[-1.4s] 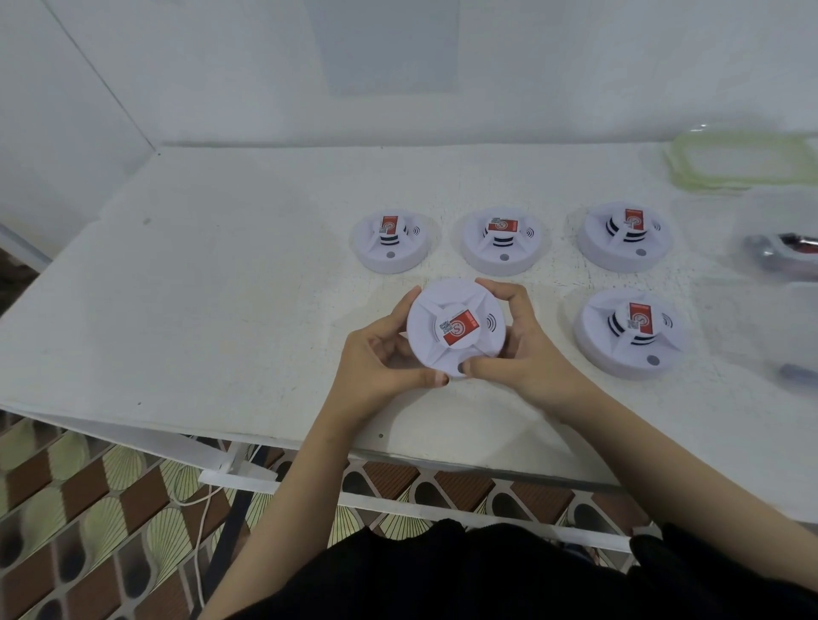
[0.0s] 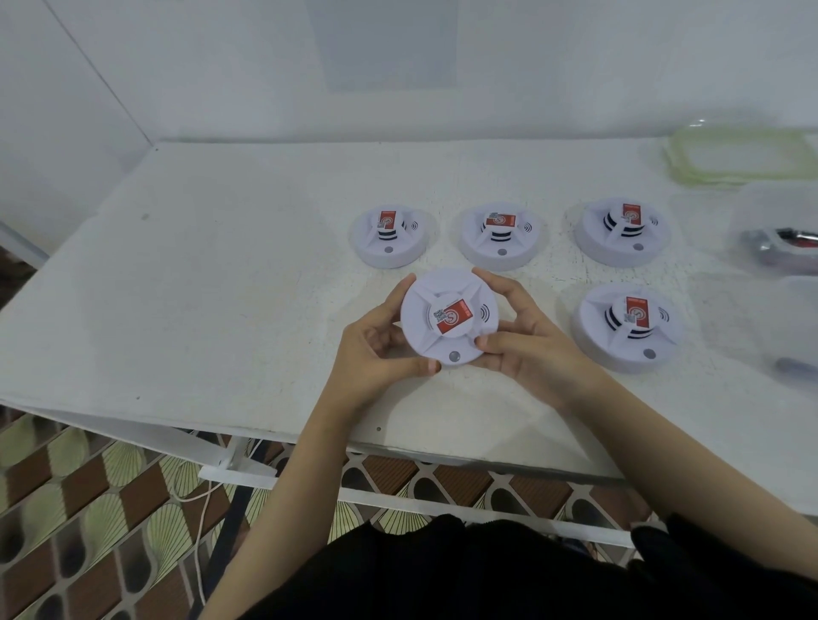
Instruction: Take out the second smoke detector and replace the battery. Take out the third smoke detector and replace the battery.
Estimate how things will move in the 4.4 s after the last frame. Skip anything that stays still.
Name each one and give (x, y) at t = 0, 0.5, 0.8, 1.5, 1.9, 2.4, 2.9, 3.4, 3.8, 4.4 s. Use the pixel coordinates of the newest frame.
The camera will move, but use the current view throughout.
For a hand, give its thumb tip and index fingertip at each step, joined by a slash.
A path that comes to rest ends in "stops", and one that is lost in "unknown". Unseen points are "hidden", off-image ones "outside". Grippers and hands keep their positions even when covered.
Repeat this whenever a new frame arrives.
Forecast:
white smoke detector: (449, 317) (449, 316) (450, 316) (450, 316) (448, 314) (445, 314) (451, 328) (458, 332) stops
white smoke detector: (621, 231) (621, 231) (621, 231) (621, 231) (621, 231) (621, 231) (621, 231) (621, 231) (616, 231) (641, 213)
left hand: (433, 362)/(414, 288) (434, 363)/(414, 287) (434, 363)/(414, 288) (438, 361)/(416, 287) (440, 358)/(417, 285) (441, 361)/(417, 289) (457, 376)/(427, 294) (405, 314)/(407, 302) (392, 323)/(393, 301) (594, 267)/(560, 173)
right hand: (476, 346)/(467, 278) (477, 347)/(467, 279) (477, 346)/(466, 278) (477, 346)/(466, 278) (477, 342)/(465, 278) (473, 341)/(463, 277) (472, 349)/(470, 291) (534, 291)/(523, 264) (578, 254)/(619, 190) (701, 178)/(670, 140)

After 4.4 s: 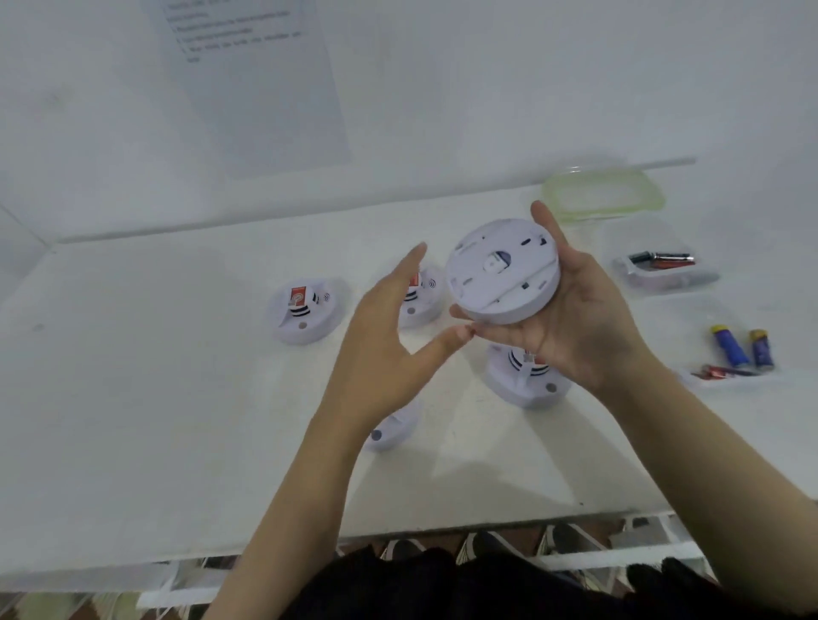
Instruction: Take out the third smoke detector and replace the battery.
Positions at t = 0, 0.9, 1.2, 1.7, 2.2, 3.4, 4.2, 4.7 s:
white smoke detector: (504, 271) (510, 354) (489, 389) (487, 401) (533, 385) (536, 288) (613, 266) (691, 282)
white mounting plate: (501, 263) (511, 346) (490, 378) (488, 391) (533, 381) (577, 259) hidden hidden
blue and yellow battery: hidden hidden hidden hidden hidden (555, 292) (628, 264) (708, 278)
blue and yellow battery: hidden hidden hidden hidden hidden (524, 305) (578, 283) (647, 297)
left hand: (470, 328)/(428, 246) (525, 429)/(472, 295) (514, 453)/(473, 320) (500, 466)/(468, 337) (532, 451)/(520, 327) (550, 347)/(517, 253) (636, 322)/(579, 231) (708, 336)/(652, 238)
right hand: (540, 239)/(515, 206) (520, 395)/(506, 303) (497, 432)/(471, 347) (505, 449)/(462, 360) (540, 421)/(515, 343) (588, 290)/(584, 249) (626, 271)/(606, 247) (690, 283)/(700, 256)

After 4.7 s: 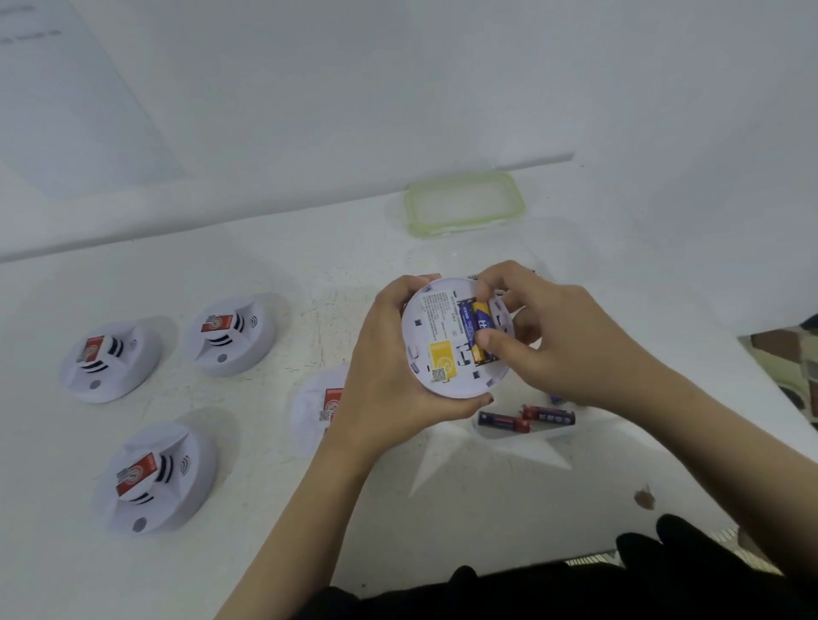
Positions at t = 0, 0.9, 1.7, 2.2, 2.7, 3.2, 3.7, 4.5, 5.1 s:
white smoke detector: (458, 337) (473, 325) (499, 302) (501, 297) (483, 278) (435, 228) (418, 199) (453, 192) (465, 196)
blue and yellow battery: (486, 327) (526, 330) (502, 370) stops
blue and yellow battery: (470, 331) (474, 320) (498, 300) (501, 298) (517, 284) (556, 419) stops
black and silver battery: hidden hidden hidden hidden hidden (534, 268) (516, 272) (498, 159) (488, 186)
left hand: (491, 392)/(431, 281) (503, 376)/(445, 274) (531, 358)/(488, 236) (520, 351)/(495, 240) (516, 333)/(470, 210) (475, 277)/(412, 181) (457, 243)/(385, 157) (484, 226)/(428, 154) (488, 231)/(445, 151)
right hand: (473, 331)/(477, 302) (538, 319)/(530, 299) (526, 319)/(494, 268) (546, 322)/(506, 292) (571, 278)/(536, 280) (542, 259)/(514, 255) (542, 258)/(529, 262) (505, 145)/(514, 137) (487, 174)/(479, 163)

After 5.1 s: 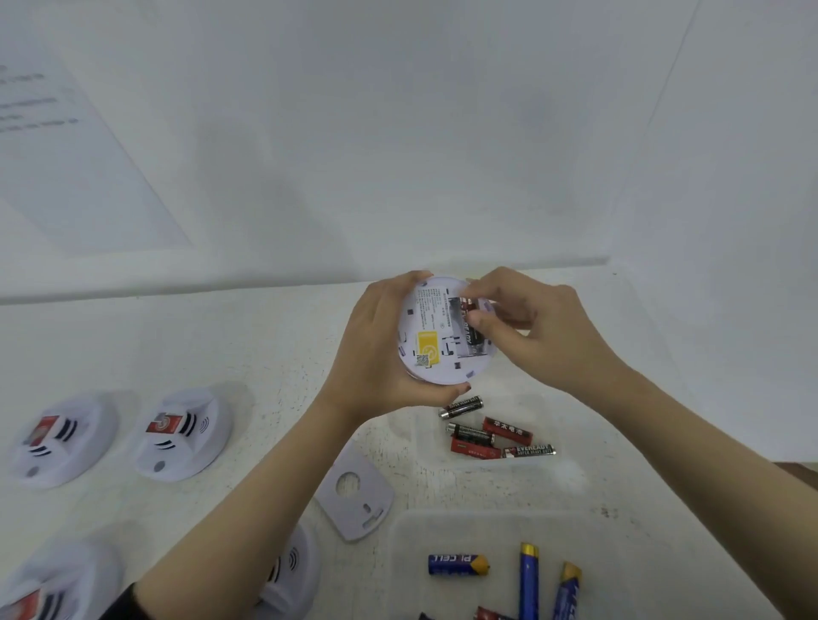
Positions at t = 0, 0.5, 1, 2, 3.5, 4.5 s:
white smoke detector: (445, 330) (439, 333) (409, 311) (379, 332) (325, 377) (190, 422)
white mounting plate: (349, 486) (349, 486) (349, 486) (349, 486) (349, 486) (345, 462)
black and silver battery: (472, 325) (468, 331) (434, 301) (408, 320) (359, 361) (223, 400)
black and silver battery: (460, 408) (460, 408) (460, 408) (434, 338) (348, 364) (216, 405)
left hand: (467, 377)/(430, 275) (464, 375)/(420, 277) (435, 352)/(381, 259) (409, 379)/(356, 280) (371, 427)/(293, 314) (237, 470)/(155, 370)
right hand: (474, 309)/(462, 299) (479, 314)/(455, 291) (481, 338)/(457, 294) (437, 345)/(438, 330) (356, 356)/(345, 300) (330, 499)/(315, 421)

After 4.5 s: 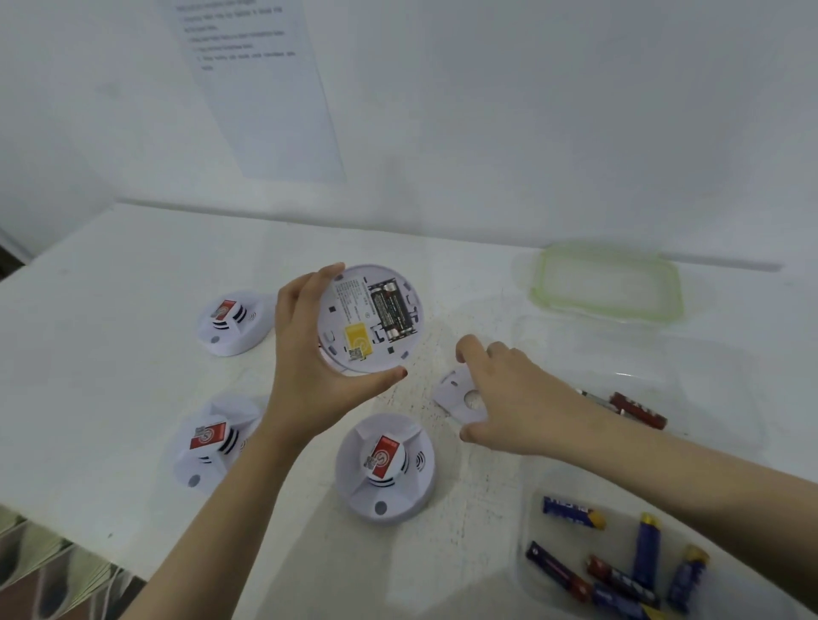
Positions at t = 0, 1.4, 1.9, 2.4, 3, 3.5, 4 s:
white smoke detector: (369, 318) (454, 319) (469, 325) (477, 326) (479, 324) (487, 305) (484, 321)
white mounting plate: (468, 398) (463, 318) (476, 322) (485, 324) (486, 321) (495, 301) hidden
left hand: (404, 367)/(345, 271) (474, 378)/(429, 259) (490, 387)/(456, 261) (500, 391)/(466, 261) (510, 387)/(471, 260) (519, 371)/(465, 243) (523, 377)/(470, 219)
right hand: (457, 422)/(453, 352) (480, 352)/(447, 254) (494, 350)/(457, 268) (488, 349)/(471, 286) (486, 353)/(498, 289) (495, 303)/(506, 239) (496, 322)/(469, 289)

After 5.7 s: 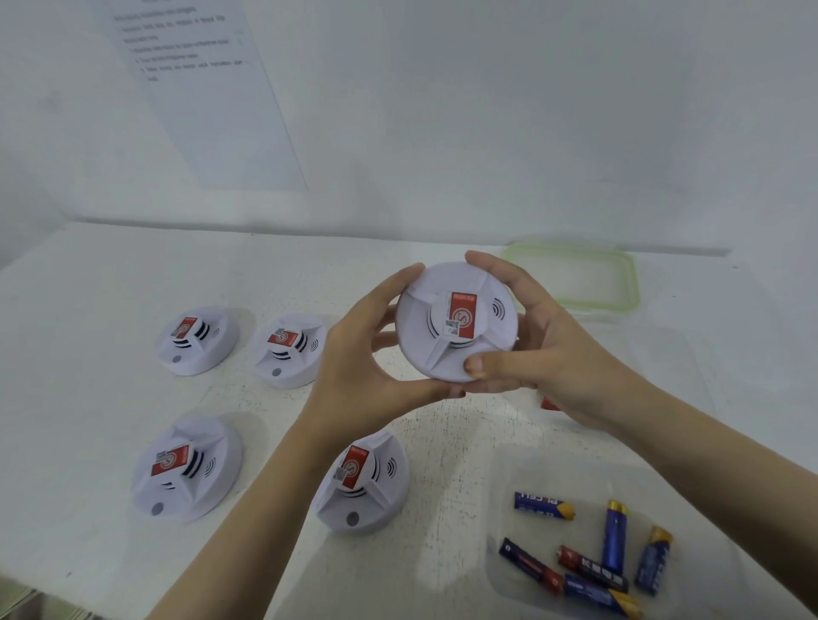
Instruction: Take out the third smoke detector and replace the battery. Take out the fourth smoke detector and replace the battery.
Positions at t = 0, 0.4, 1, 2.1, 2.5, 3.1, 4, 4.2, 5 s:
white smoke detector: (456, 322) (454, 323) (455, 326) (450, 346) (448, 346) (444, 346) (442, 346) (440, 346) (433, 364)
left hand: (467, 378)/(419, 270) (465, 380)/(416, 267) (466, 383)/(419, 270) (444, 404)/(420, 295) (445, 404)/(417, 295) (437, 406)/(414, 294) (436, 406)/(412, 291) (434, 399)/(417, 300) (396, 388)/(390, 312)
right hand: (468, 374)/(462, 262) (465, 375)/(460, 263) (468, 378)/(463, 267) (488, 377)/(461, 286) (486, 378)/(459, 287) (484, 378)/(456, 287) (469, 396)/(457, 282) (463, 396)/(448, 291) (457, 386)/(454, 338)

